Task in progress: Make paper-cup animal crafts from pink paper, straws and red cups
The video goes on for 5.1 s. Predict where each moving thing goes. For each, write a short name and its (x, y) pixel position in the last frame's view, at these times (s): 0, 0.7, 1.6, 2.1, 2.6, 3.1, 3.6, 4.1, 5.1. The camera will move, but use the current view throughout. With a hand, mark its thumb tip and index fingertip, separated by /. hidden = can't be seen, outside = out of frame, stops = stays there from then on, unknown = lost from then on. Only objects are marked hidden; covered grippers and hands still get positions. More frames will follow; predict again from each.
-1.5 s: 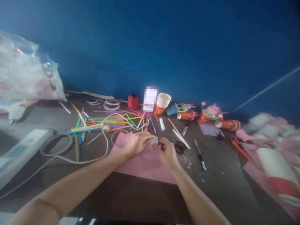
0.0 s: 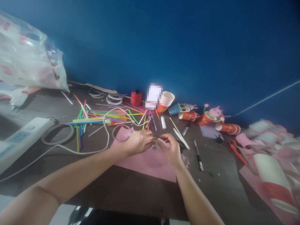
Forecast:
small roll of tape: (156, 146) (154, 141) (156, 139) (156, 138) (155, 137) (153, 141) (155, 144) (154, 145) (156, 147)
left hand: (155, 141)/(157, 140) (154, 141)/(157, 139) (158, 141)/(152, 144) (157, 141)/(150, 145) (153, 143)/(146, 146) (152, 148)/(146, 151) (154, 144)/(148, 147) (157, 144)/(150, 148) (154, 141)/(152, 145)
right hand: (159, 141)/(160, 139) (155, 145)/(158, 141) (157, 143)/(157, 138) (153, 144)/(156, 145) (154, 145)/(156, 145) (152, 147)/(155, 147) (153, 147)/(158, 138) (158, 146)/(154, 142) (157, 144)/(157, 143)

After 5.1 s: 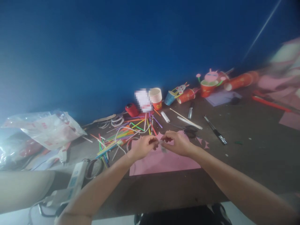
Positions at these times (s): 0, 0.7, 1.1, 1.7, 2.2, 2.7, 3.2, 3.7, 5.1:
small roll of tape: (163, 147) (162, 142) (162, 141) (165, 145) (158, 140) (156, 141) (159, 143) (161, 149) (158, 146)
black-handled scissors: (189, 131) (189, 131) (189, 131) (189, 131) (185, 130) (180, 132) (174, 139) (173, 143) (187, 130)
left hand: (158, 142)/(159, 146) (163, 141)/(160, 145) (161, 142)/(159, 147) (162, 141)/(159, 143) (156, 137)/(154, 138) (154, 136)/(152, 138) (157, 141)/(155, 141) (158, 144)/(156, 145) (156, 138)/(154, 141)
right hand: (162, 144)/(162, 142) (164, 144)/(162, 141) (163, 144)/(159, 141) (166, 139)/(164, 134) (190, 132)/(191, 131) (184, 135)/(184, 132) (181, 142)/(178, 137) (179, 145)/(178, 142) (191, 132)/(194, 131)

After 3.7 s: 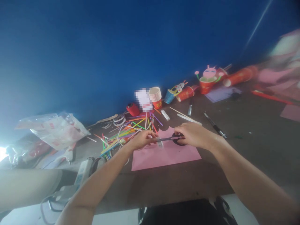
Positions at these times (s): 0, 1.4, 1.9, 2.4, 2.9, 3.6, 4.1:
small roll of tape: (160, 144) (160, 141) (162, 138) (163, 133) (177, 111) (181, 112) (181, 112)
black-handled scissors: (172, 138) (187, 125) (184, 127) (183, 131) stops
bunch of white straws: hidden (152, 139) (152, 138) (152, 135) (152, 144) (156, 144) (157, 141)
left hand: (159, 139)/(156, 141) (156, 134)/(154, 137) (156, 133)/(155, 135) (153, 131)/(154, 134) (151, 132)/(153, 133) (154, 135)/(155, 136) (158, 138)/(161, 141)
right hand: (179, 141)/(178, 137) (191, 128)/(194, 127) (189, 130)/(193, 131) (163, 138)/(165, 136) (178, 114)/(179, 111) (156, 133)/(156, 132) (156, 132)/(159, 136)

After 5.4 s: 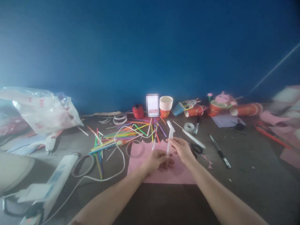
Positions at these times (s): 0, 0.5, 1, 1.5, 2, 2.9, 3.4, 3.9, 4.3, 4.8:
bunch of white straws: (169, 142) (168, 136) (157, 141) (156, 141) (155, 147) (161, 165) stops
left hand: (170, 156)/(171, 156) (165, 149)/(168, 154) (158, 144)/(159, 147) (158, 144)/(157, 147) (153, 140)/(155, 143) (162, 147)/(166, 153) (167, 151)/(169, 155) (158, 143)/(165, 152) (160, 145)/(165, 154) (162, 146)/(167, 152)
right hand: (168, 138)/(167, 143) (166, 140)/(167, 147) (158, 150)/(162, 157) (157, 153)/(163, 160) (157, 159)/(164, 164) (163, 145)/(165, 147) (165, 142)/(165, 148) (162, 148)/(164, 151) (162, 149)/(164, 153) (163, 147)/(164, 150)

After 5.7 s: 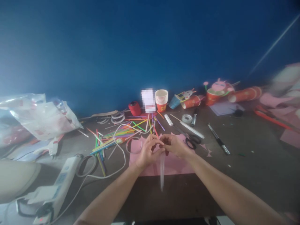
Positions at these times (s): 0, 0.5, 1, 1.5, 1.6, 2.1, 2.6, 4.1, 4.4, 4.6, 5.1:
bunch of white straws: (163, 167) (161, 165) (163, 150) (164, 152) (164, 152) (165, 150) (166, 137) hidden (172, 127) stops
left hand: (165, 149)/(164, 145) (161, 145)/(160, 146) (167, 146)/(166, 149) (168, 148)/(167, 150) (169, 150)/(169, 152) (169, 151)/(169, 153) (170, 149)/(169, 153) (168, 183)/(171, 163) (166, 224)/(173, 189) outside/(203, 202) (188, 185)/(188, 159)
right hand: (159, 147)/(161, 145) (159, 144)/(160, 143) (165, 133)/(163, 135) (163, 137)/(165, 143) (163, 137)/(166, 142) (165, 133)/(164, 137) (163, 135)/(163, 141) unknown

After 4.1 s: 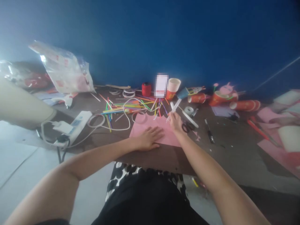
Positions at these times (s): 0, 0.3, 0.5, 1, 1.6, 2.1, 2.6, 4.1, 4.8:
black-handled scissors: (187, 126) (187, 126) (187, 126) (187, 126) (187, 126) (187, 126) (187, 126) (183, 125) (178, 132)
bunch of white straws: hidden (174, 110) (174, 109) (174, 109) (170, 109) (169, 108) (171, 109) (159, 111) (160, 112)
left hand: (159, 148)/(165, 136) (151, 169)/(162, 151) (169, 192)/(181, 162) (173, 152)/(178, 137) (169, 143)/(175, 132) (169, 143)/(172, 134) (167, 142)/(173, 131) (161, 112)/(163, 113) (159, 110)/(160, 111)

